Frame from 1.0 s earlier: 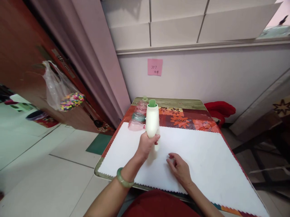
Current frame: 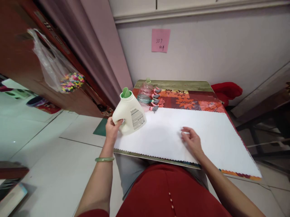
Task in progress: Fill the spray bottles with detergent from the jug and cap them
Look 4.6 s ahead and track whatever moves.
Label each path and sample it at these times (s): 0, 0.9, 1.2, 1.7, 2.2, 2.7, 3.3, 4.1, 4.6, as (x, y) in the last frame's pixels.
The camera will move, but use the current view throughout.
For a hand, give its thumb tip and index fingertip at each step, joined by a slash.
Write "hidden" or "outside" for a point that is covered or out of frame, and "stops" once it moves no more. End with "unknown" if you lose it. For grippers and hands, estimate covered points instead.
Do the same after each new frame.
left hand: (122, 121)/(119, 119) (132, 133)/(118, 130) (131, 135)/(117, 132) (130, 137)/(116, 134) (160, 139)/(161, 128) unknown
right hand: (183, 133)/(184, 129) (213, 133)/(222, 127) (211, 133)/(221, 128) (211, 134)/(221, 128) (195, 130)/(201, 120) (181, 128)/(188, 119) (187, 111)/(184, 112) (186, 112)/(184, 114) (188, 112)/(187, 119)

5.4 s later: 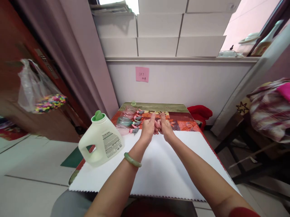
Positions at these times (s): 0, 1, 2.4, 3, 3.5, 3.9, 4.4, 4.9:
translucent pink spray bottle: (123, 130) (123, 130) (123, 130) (125, 129) (164, 130) (165, 135) (166, 135) (161, 134)
gray and pink trigger spray head: (135, 131) (135, 131) hidden (139, 128) (146, 121) (150, 124) (150, 122) (144, 124)
left hand: (154, 111)/(158, 127) (148, 117)/(155, 136) (136, 129)/(136, 128) (140, 129)/(141, 129) (150, 124)/(150, 122) (150, 125)/(153, 125) (152, 125)/(153, 125) (147, 125)/(147, 125)
right hand: (163, 111)/(161, 128) (165, 116)/(159, 135) (172, 132)/(172, 136) (172, 132)/(172, 136) (174, 129)/(163, 133) (171, 131)/(159, 137) (172, 135)/(159, 134) (164, 145)/(166, 127)

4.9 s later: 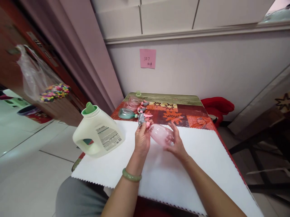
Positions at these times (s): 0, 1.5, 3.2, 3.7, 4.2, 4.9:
translucent pink spray bottle: (161, 135) (165, 129) (165, 132) (164, 132) (161, 129) (158, 127)
gray and pink trigger spray head: (143, 119) (144, 118) (209, 151) (206, 153) stops
left hand: (146, 121)/(147, 120) (147, 126)/(145, 118) (203, 147)/(206, 149) (173, 135)/(156, 119) unknown
right hand: (165, 147)/(170, 124) (164, 139)/(171, 127) (163, 138)/(170, 124) (177, 132)/(178, 123) stops

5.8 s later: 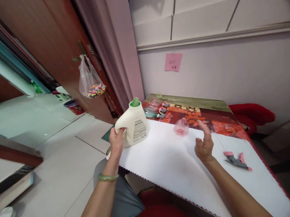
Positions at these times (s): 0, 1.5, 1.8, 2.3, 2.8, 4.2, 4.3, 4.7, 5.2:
white detergent jug with green spout: (133, 125) (141, 131) (144, 130) (147, 127) (150, 124) (151, 122) stops
left hand: (123, 126)/(120, 128) (117, 138)/(118, 130) (124, 142)/(130, 129) (130, 136)/(132, 126) (135, 132)/(133, 125) (140, 128)/(134, 123) (139, 128)/(134, 122) stops
right hand: (198, 138)/(199, 123) (158, 129)/(160, 119) (161, 125)/(163, 119) (168, 119)/(167, 116) (176, 114)/(169, 113) (180, 113)/(171, 113) stops

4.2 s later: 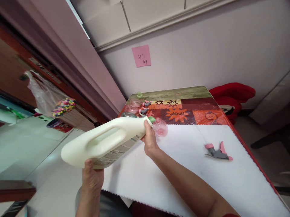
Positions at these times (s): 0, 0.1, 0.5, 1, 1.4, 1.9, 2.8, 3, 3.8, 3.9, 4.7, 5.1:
left hand: (92, 155)/(94, 145) (91, 155)/(94, 144) (91, 153)/(92, 143) (91, 153)/(92, 143) (91, 152)/(92, 141) (90, 152)/(92, 142) (91, 151)/(90, 140) (91, 151)/(91, 140) (92, 151)/(90, 140) stops

